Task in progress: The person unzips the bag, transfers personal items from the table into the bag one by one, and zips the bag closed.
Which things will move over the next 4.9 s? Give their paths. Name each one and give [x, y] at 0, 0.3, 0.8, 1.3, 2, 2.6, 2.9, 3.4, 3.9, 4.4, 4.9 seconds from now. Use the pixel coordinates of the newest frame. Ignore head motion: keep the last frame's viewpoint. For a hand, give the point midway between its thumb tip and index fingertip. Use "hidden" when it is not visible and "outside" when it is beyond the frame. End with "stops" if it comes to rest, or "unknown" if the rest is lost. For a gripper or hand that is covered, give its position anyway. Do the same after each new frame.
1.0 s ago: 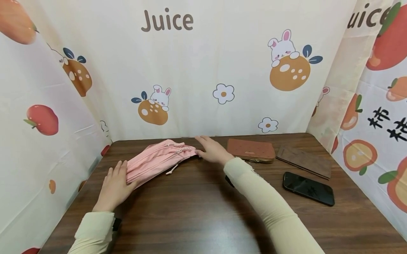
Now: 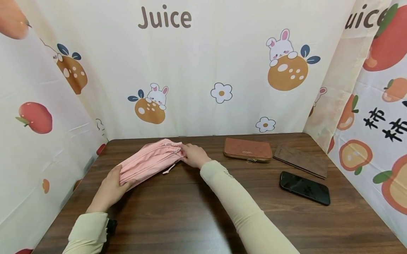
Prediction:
pink waist bag: [152, 161] [153, 160] [156, 162] [161, 164] [172, 166] [182, 168] [187, 168] [196, 170] stops
left hand: [125, 174] [127, 175] [130, 175] [135, 176] [144, 176] [153, 177] [158, 176] [168, 176] [171, 177] [174, 176] [193, 179]
right hand: [180, 152] [181, 153] [185, 154] [191, 156] [202, 160] [213, 165] [220, 168] [230, 170] [234, 171] stops

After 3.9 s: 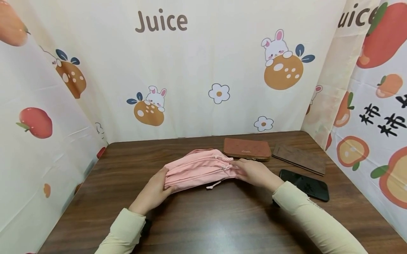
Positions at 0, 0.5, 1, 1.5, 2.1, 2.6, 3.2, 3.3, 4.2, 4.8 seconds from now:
left hand: [170, 178] [174, 177] [192, 179] [211, 190] [218, 195] [217, 198] [218, 195] [218, 195] [215, 193] [213, 189]

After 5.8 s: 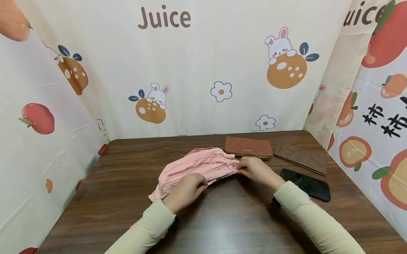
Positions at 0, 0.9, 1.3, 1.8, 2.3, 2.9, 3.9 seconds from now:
left hand: [206, 188] [195, 193] [192, 195] [183, 197] [177, 200] [168, 206] [151, 208]

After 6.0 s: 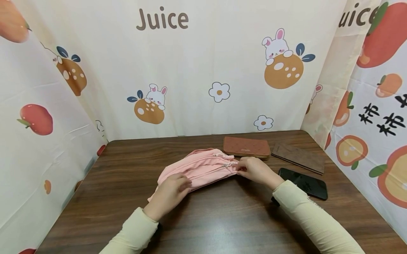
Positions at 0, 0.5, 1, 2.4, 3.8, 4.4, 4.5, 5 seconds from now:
right hand: [237, 173] [237, 173] [237, 173] [251, 140] [255, 143] [256, 148] [256, 149] [257, 153]

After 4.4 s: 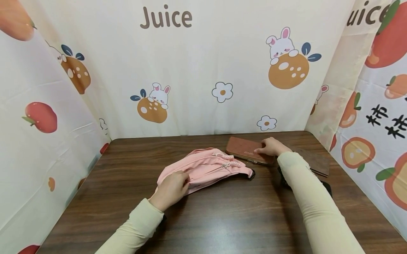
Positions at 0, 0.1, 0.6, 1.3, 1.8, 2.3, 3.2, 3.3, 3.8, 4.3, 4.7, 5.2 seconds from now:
reddish-brown zip wallet: [250, 150] [250, 150] [250, 152] [252, 153] [253, 153] [255, 145] [253, 146] [253, 148] [252, 160] [244, 176] [239, 189] [232, 202]
left hand: [187, 186] [187, 186] [187, 186] [187, 186] [187, 186] [187, 186] [188, 183] [188, 183] [189, 182] [190, 179] stops
right hand: [259, 149] [259, 150] [261, 153] [263, 154] [264, 151] [266, 145] [264, 149] [263, 150] [262, 163] [256, 178] [251, 190] [244, 200]

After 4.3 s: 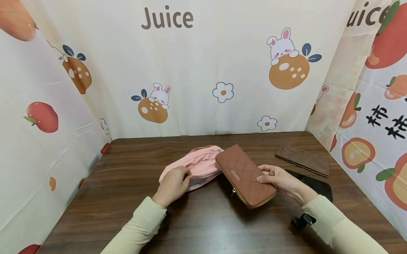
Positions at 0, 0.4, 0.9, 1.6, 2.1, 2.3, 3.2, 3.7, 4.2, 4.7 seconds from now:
reddish-brown zip wallet: [245, 176] [240, 189] [233, 202] [224, 204] [222, 196] [221, 194] [219, 186] [218, 187] [215, 186] [212, 181]
right hand: [257, 178] [251, 190] [244, 200] [236, 202] [234, 195] [232, 193] [228, 187] [228, 190] [223, 188] [221, 181]

